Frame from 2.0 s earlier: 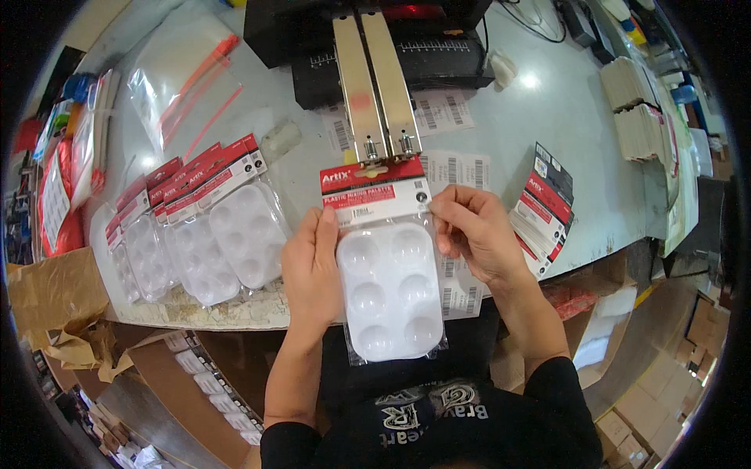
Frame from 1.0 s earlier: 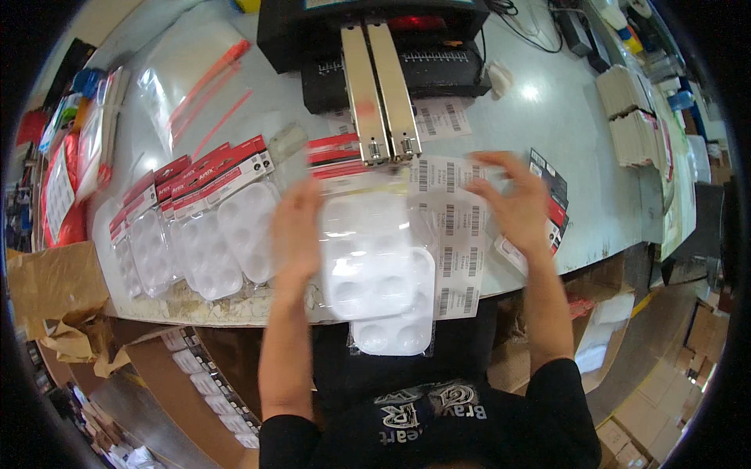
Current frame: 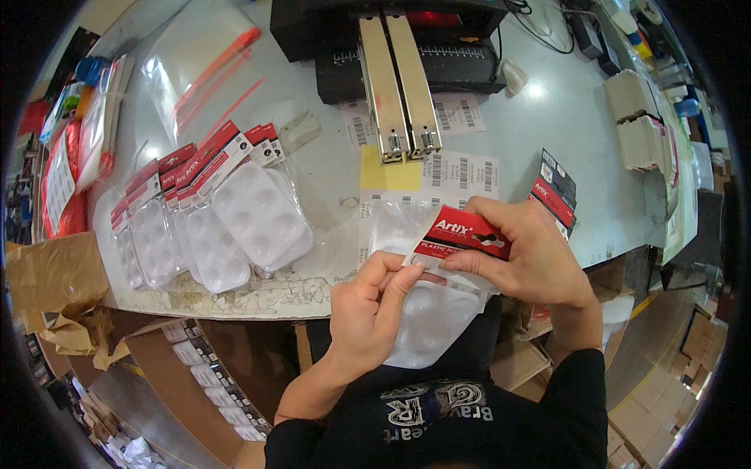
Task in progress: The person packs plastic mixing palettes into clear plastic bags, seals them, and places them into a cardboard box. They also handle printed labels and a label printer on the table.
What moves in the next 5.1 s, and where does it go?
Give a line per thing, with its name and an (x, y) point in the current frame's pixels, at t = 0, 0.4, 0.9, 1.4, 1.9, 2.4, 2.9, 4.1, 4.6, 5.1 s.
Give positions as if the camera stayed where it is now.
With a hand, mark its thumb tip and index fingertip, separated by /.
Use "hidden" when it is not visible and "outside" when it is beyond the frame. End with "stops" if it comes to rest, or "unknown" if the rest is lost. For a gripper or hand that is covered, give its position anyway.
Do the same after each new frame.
bagged white mixing palette: (428, 319) (407, 306) (405, 270) (399, 247) (272, 106) stops
bagged white mixing palette: hidden hidden hidden hidden (366, 266) (348, 263) (319, 269) (398, 321) (398, 309) (403, 239)
red Artix header card: (460, 246) (417, 221) (397, 178) (389, 155) (233, 81) stops
red Artix header card: hidden hidden hidden (554, 193) (545, 200) (467, 346) (455, 326) (408, 226) (399, 213) (386, 146)
left hand: (414, 271)/(415, 274) (355, 253)/(365, 248) (347, 196)/(357, 217) (334, 178)/(345, 191) (346, 231)/(320, 228) (352, 228)/(312, 221) (282, 231)/(270, 223) (349, 258)/(362, 255) (348, 234)/(360, 248) (347, 170)/(357, 194)
right hand: (447, 267)/(463, 233) (462, 256)/(467, 264) (446, 191)/(446, 201) (450, 171)/(446, 168) (525, 232)/(555, 176) (450, 361)/(456, 315) (442, 346)/(442, 294) (463, 255)/(458, 258) (452, 245)/(453, 250) (440, 166)/(437, 175)

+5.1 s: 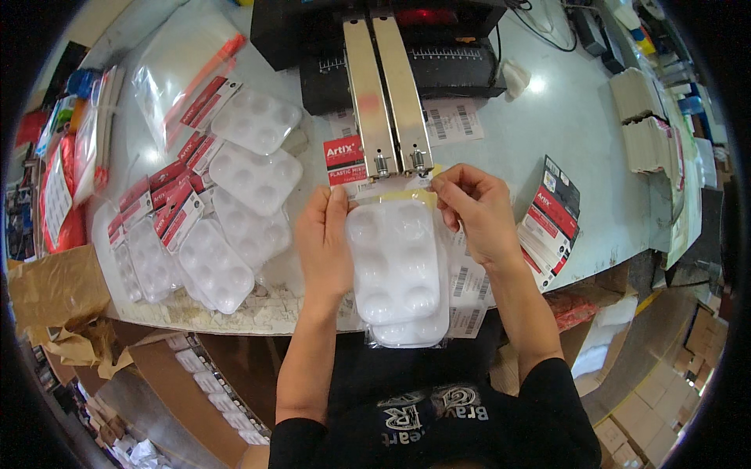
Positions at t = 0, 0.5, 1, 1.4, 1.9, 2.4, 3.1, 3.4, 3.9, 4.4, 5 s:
bagged white mixing palette: (394, 260) (377, 269) (252, 263) (252, 263) (252, 263) (252, 263) (252, 263) hidden hidden hidden hidden
bagged white mixing palette: (411, 319) (411, 319) (413, 311) (435, 352) (411, 344) (395, 322) (394, 260) (246, 261) stops
bagged white mixing palette: hidden hidden hidden hidden hidden hidden (414, 315) (414, 315) (427, 327) (428, 338) (397, 323)
red Artix header card: (375, 162) (368, 171) (219, 192) (219, 192) (219, 192) (219, 192) (219, 192) hidden hidden hidden hidden
red Artix header card: hidden (561, 206) (550, 209) (489, 267) (432, 261) (393, 234) (375, 161) (192, 199) stops
red Artix header card: hidden hidden hidden hidden hidden hidden (558, 206) (546, 206) (542, 253) (459, 274) (400, 237)
left hand: (336, 187)/(348, 211) (310, 198)/(314, 200) (368, 239)/(354, 240) (407, 298)/(411, 283) (370, 281)/(375, 274) (335, 260)/(344, 258) (333, 190)/(346, 208) (206, 223)/(184, 229) (402, 278)/(407, 270) (409, 293)/(409, 290) (341, 263)/(358, 272)
right hand: (434, 180)/(432, 189) (468, 192)/(471, 170) (528, 231)/(559, 182) (472, 283)/(492, 240) (459, 262)/(474, 220) (454, 278)/(449, 275) (444, 187)/(435, 184) (524, 238)/(558, 171) (516, 268)/(529, 218) (449, 292)/(463, 259) (454, 271)/(453, 274)

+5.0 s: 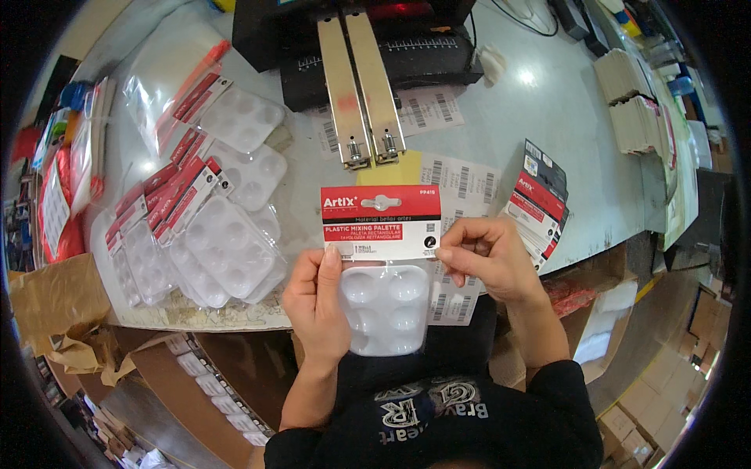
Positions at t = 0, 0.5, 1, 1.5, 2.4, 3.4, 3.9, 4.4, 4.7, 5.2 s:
bagged white mixing palette: (384, 308) (378, 262) (355, 259) (200, 258) (200, 258) (200, 258) (200, 258) hidden hidden hidden
bagged white mixing palette: hidden (391, 320) (391, 320) (400, 287) (405, 313) (381, 269) (373, 264) (205, 273) stops
red Artix header card: (381, 222) (363, 174) (345, 167) (168, 199) (168, 199) (168, 199) (168, 199) hidden hidden hidden
red Artix header card: hidden hidden (546, 186) (534, 191) (426, 241) (363, 181) (362, 169) (164, 220) stops
red Artix header card: hidden hidden hidden hidden (541, 187) (541, 187) (541, 187) (530, 185) (531, 189) (506, 223)
left hand: (326, 251)/(343, 260) (321, 194)/(334, 217) (299, 195)/(303, 197) (376, 245)/(358, 240) (372, 271)/(377, 265) (322, 205)/(335, 227) (311, 199)/(319, 214) (320, 236)/(300, 207) (377, 237)/(351, 227) (378, 257)/(375, 259)
right hand: (439, 255)/(439, 257) (416, 191)/(414, 197) (451, 174)/(453, 156) (519, 219)/(542, 166) (436, 264)/(450, 228) (418, 192)/(417, 196) (439, 180)/(437, 187) (508, 227)/(539, 148) (512, 221)/(534, 161) (463, 266)/(479, 170)

